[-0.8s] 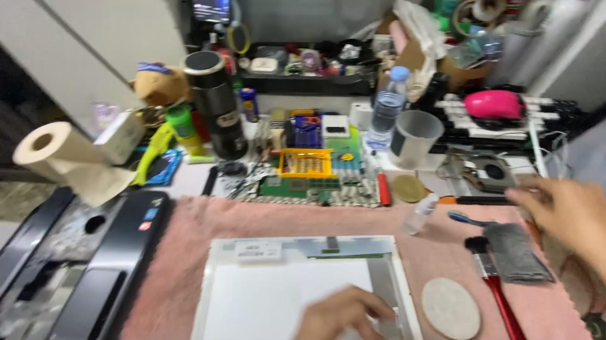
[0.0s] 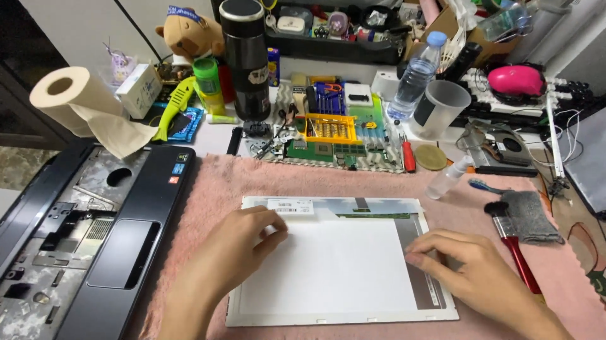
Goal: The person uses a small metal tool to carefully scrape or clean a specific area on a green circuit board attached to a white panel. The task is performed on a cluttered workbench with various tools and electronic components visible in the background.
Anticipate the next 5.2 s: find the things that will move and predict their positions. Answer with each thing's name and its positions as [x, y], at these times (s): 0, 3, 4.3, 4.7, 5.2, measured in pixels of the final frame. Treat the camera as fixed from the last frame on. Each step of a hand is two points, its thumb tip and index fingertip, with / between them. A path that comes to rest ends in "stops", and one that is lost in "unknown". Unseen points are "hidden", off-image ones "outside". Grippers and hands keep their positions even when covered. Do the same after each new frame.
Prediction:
small clear spray bottle: [447, 179] [447, 179] [460, 137] [452, 129] [455, 129]
white LCD panel with green circuit board and flap: [339, 262] [326, 278] [359, 251] stops
left hand: [280, 236]/[285, 237] [190, 237]/[200, 205] [289, 225]/[295, 207] stops
right hand: [412, 259]/[405, 258] [460, 199]/[463, 173] [455, 139]/[461, 134] [474, 114]/[480, 107] [402, 152]/[408, 158]

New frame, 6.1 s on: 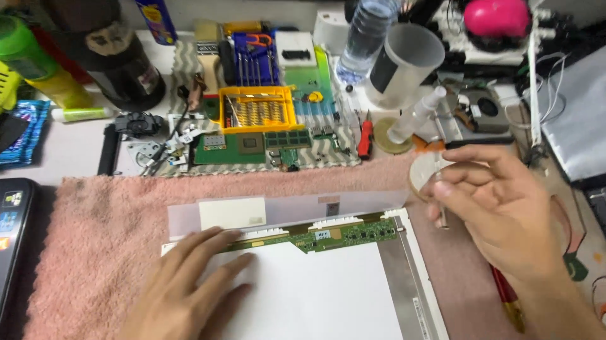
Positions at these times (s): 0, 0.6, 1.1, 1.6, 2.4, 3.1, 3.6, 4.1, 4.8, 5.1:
small silver precision screwdriver: [441, 194] [462, 201] [429, 212] [431, 219] [427, 228] [429, 223] stops
left hand: [247, 294]/[250, 255] [338, 264]/[347, 241] [334, 241]/[345, 238] [335, 235]/[345, 235] [337, 237]/[341, 238] stops
right hand: [438, 191]/[446, 162] [439, 214]/[445, 210] [405, 226]/[421, 216] [401, 230]/[415, 217] [395, 238]/[404, 221] [397, 228]/[405, 214] [400, 226]/[411, 219] [399, 226]/[412, 223] [397, 228]/[406, 225] [399, 226]/[415, 221]

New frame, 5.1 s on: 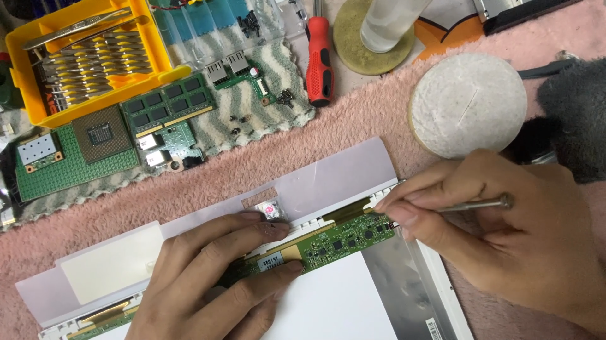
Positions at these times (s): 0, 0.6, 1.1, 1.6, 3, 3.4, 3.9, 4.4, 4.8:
left hand: [288, 275]/[296, 269] [288, 276]/[298, 268] [285, 276]/[296, 268] [284, 274]/[300, 267] [284, 287]/[296, 269] stops
right hand: [396, 215]/[423, 206] [394, 219]/[408, 210] [410, 214]/[415, 203] [394, 221]/[424, 211] [397, 219]/[420, 221] [399, 219]/[425, 222] stops

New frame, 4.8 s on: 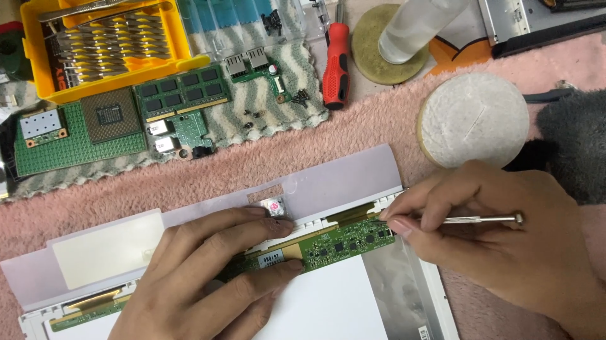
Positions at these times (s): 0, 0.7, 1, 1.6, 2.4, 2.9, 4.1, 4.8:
small silver precision screwdriver: [454, 220] [464, 219] [463, 218] [431, 226] [442, 217] [450, 215] [467, 233] [466, 229]
right hand: [399, 226]/[424, 233] [405, 227]/[432, 234] [402, 227]/[431, 233] [387, 235]/[397, 216] [395, 229]/[408, 212] [398, 229]/[414, 213] [412, 240]/[430, 242] [408, 239]/[430, 243]

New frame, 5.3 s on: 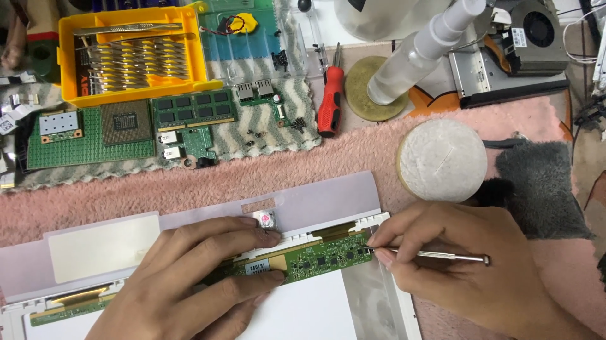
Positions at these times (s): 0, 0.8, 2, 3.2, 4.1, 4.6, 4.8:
small silver precision screwdriver: [430, 254] [428, 250] [422, 243] [431, 247] [428, 254] stops
left hand: [266, 291]/[280, 282] [267, 300]/[277, 280] [259, 309]/[273, 285] [259, 310]/[273, 286] [255, 312]/[269, 289] stops

